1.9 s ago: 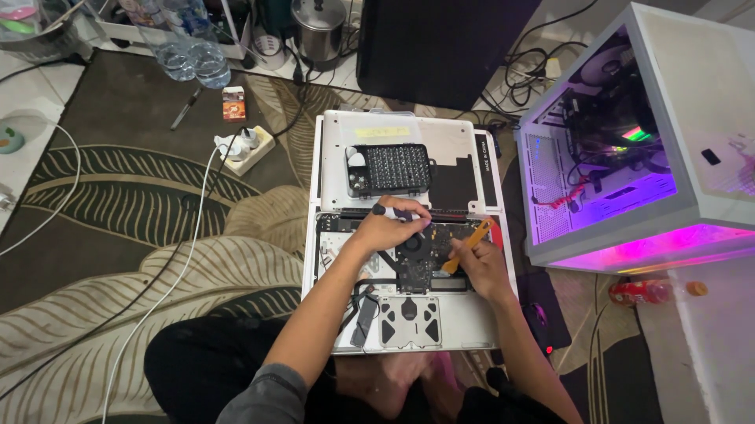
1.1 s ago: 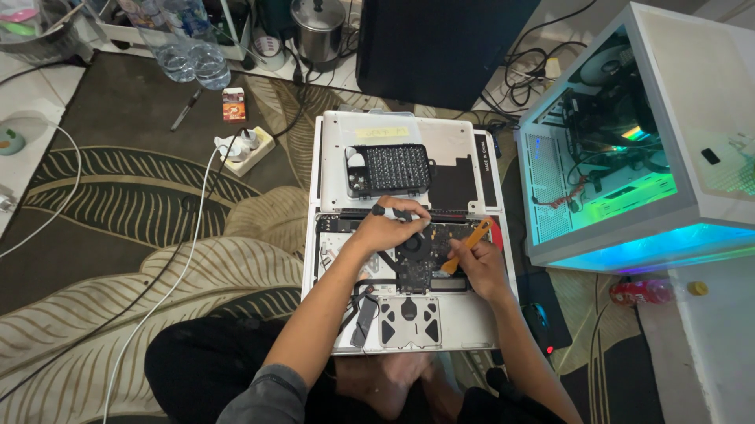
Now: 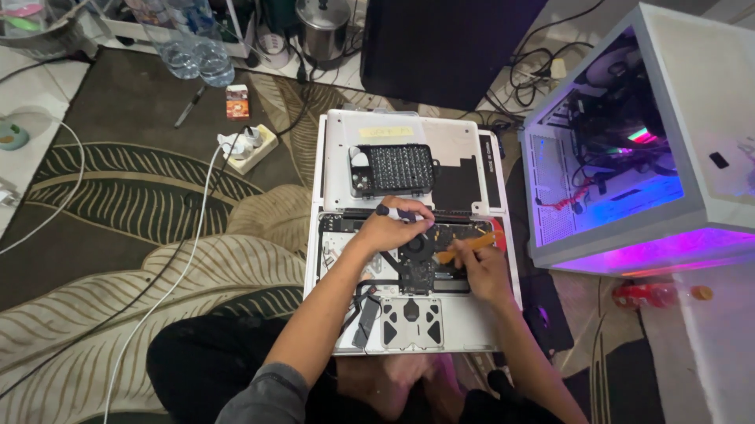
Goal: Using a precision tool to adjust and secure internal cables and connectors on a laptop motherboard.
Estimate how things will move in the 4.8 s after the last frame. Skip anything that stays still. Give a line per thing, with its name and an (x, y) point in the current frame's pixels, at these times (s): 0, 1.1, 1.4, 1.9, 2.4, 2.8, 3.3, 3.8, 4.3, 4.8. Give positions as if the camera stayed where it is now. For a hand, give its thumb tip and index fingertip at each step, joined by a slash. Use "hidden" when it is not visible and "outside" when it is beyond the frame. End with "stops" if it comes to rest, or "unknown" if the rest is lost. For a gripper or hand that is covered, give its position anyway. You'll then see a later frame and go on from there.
small orange-handled brush: (467, 247) (459, 254) (463, 251) (464, 241) (468, 240) (467, 242) (470, 237) (473, 243) (479, 240) (482, 238)
right hand: (457, 241)/(455, 269) (445, 253)/(436, 258) (451, 249)/(443, 247) (449, 236)/(443, 234) (462, 234)/(450, 246) (459, 238)/(449, 251) (456, 234)/(447, 245) (461, 238)/(454, 256) (469, 234)/(457, 247) (471, 232)/(461, 241)

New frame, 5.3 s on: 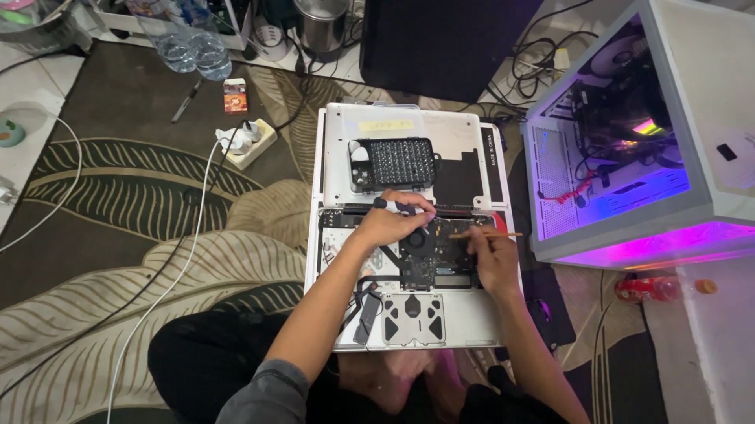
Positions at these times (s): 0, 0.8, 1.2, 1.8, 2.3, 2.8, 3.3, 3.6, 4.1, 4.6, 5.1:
right hand: (475, 229)/(464, 241) (476, 227)/(464, 240) (477, 232)/(467, 248) (484, 235)/(473, 253) (485, 235)/(474, 245) (485, 235)/(474, 248) stops

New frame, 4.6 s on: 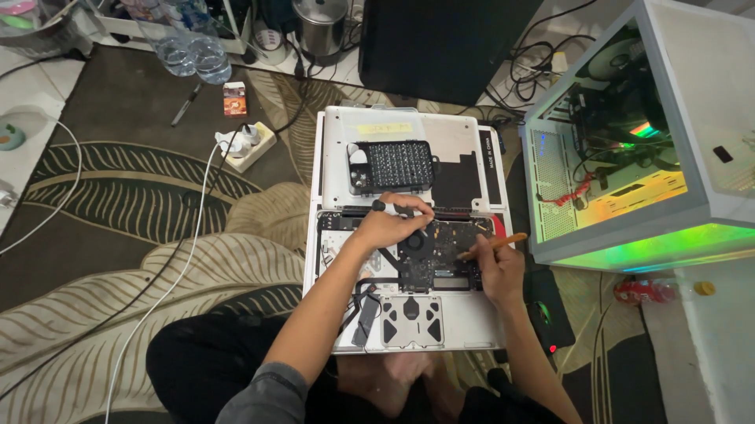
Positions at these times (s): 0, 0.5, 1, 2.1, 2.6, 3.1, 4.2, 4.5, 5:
small orange-handled brush: (493, 246) (494, 246) (496, 243) (492, 240) (503, 242) (508, 245) (520, 252) (520, 261) (519, 264)
right hand: (481, 239)/(471, 255) (482, 237)/(471, 254) (484, 235)/(473, 250) (483, 232)/(472, 243) (498, 232)/(487, 246) (505, 235)/(492, 247) (510, 239)/(497, 257) (511, 249)/(498, 264) (503, 251)/(495, 267)

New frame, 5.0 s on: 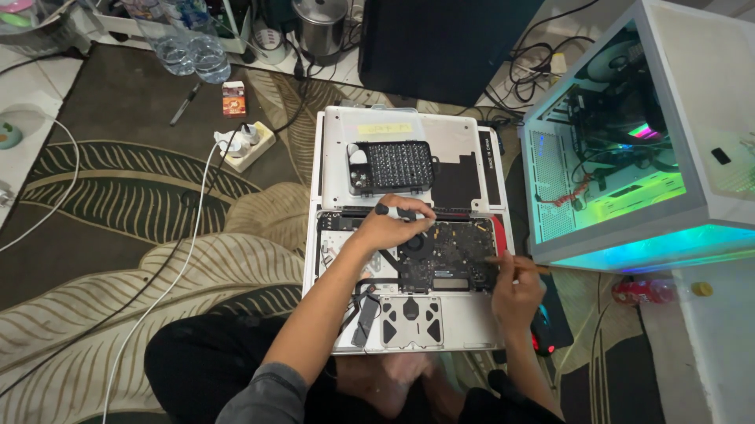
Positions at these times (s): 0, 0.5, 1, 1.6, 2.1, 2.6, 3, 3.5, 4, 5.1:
small orange-handled brush: (519, 265) (517, 265) (516, 266) (513, 267) (515, 268) (513, 267) (520, 266) (520, 266) (517, 266) (514, 245)
right hand: (503, 252)/(495, 268) (505, 253)/(495, 271) (506, 253)/(492, 272) (506, 253)/(492, 275) (505, 253)/(492, 274) (502, 253)/(493, 265) (511, 254)/(497, 269) (511, 253)/(496, 270) (507, 252)/(498, 269) (510, 234)/(496, 248)

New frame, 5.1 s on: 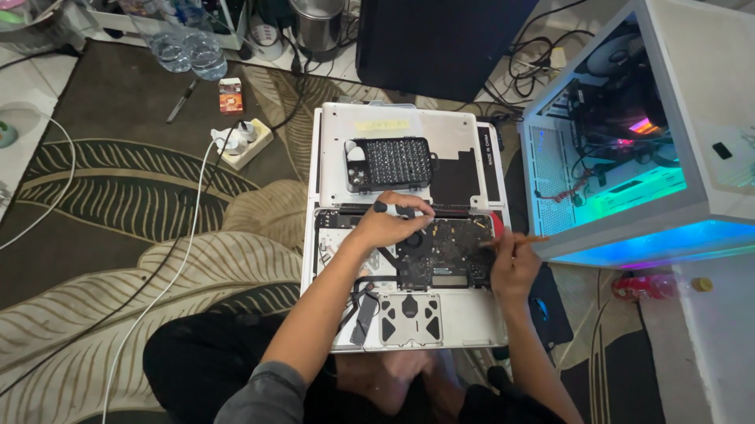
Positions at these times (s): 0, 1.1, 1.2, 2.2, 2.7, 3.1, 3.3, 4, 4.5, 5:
small orange-handled brush: (513, 241) (507, 236) (511, 238) (514, 252) (514, 252) (512, 253) (515, 252) (513, 254) stops
right hand: (509, 231)/(495, 245) (501, 226)/(492, 236) (505, 228)/(496, 237) (505, 239)/(491, 263) (505, 239)/(496, 263) (505, 241)/(494, 265) (505, 239)/(496, 259) (504, 240)/(492, 271) stops

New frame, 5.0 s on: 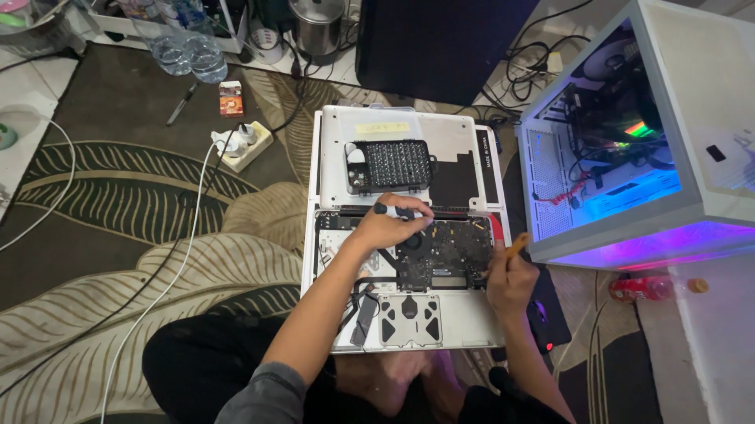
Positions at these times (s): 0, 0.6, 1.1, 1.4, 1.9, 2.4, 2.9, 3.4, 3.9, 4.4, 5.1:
small orange-handled brush: (506, 257) (515, 257) (510, 254) (510, 255) (512, 253) (514, 252) (514, 252) (515, 251) (517, 251) (525, 262) (511, 235)
black and silver precision screwdriver: (399, 212) (399, 211) (399, 212) (398, 210) (400, 212) (400, 211) (399, 212) (398, 211) (399, 211) (427, 211) (419, 208)
left hand: (423, 221)/(428, 216) (424, 219)/(429, 217) (423, 222)/(428, 217) (424, 223)/(428, 217) (424, 221)/(430, 218) (423, 219)/(428, 217) (422, 221)/(429, 217) (424, 222)/(429, 217) (422, 220)/(427, 216) (447, 221)/(452, 217) (448, 218)/(452, 210)
right hand: (497, 243)/(489, 274) (509, 242)/(493, 263) (502, 241)/(493, 268) (504, 242)/(492, 270) (500, 238)/(491, 251) (508, 240)/(492, 251) (513, 239)/(495, 252) (506, 238)/(491, 251) (513, 238)/(496, 253) (515, 253)/(506, 255) (499, 221)/(488, 225)

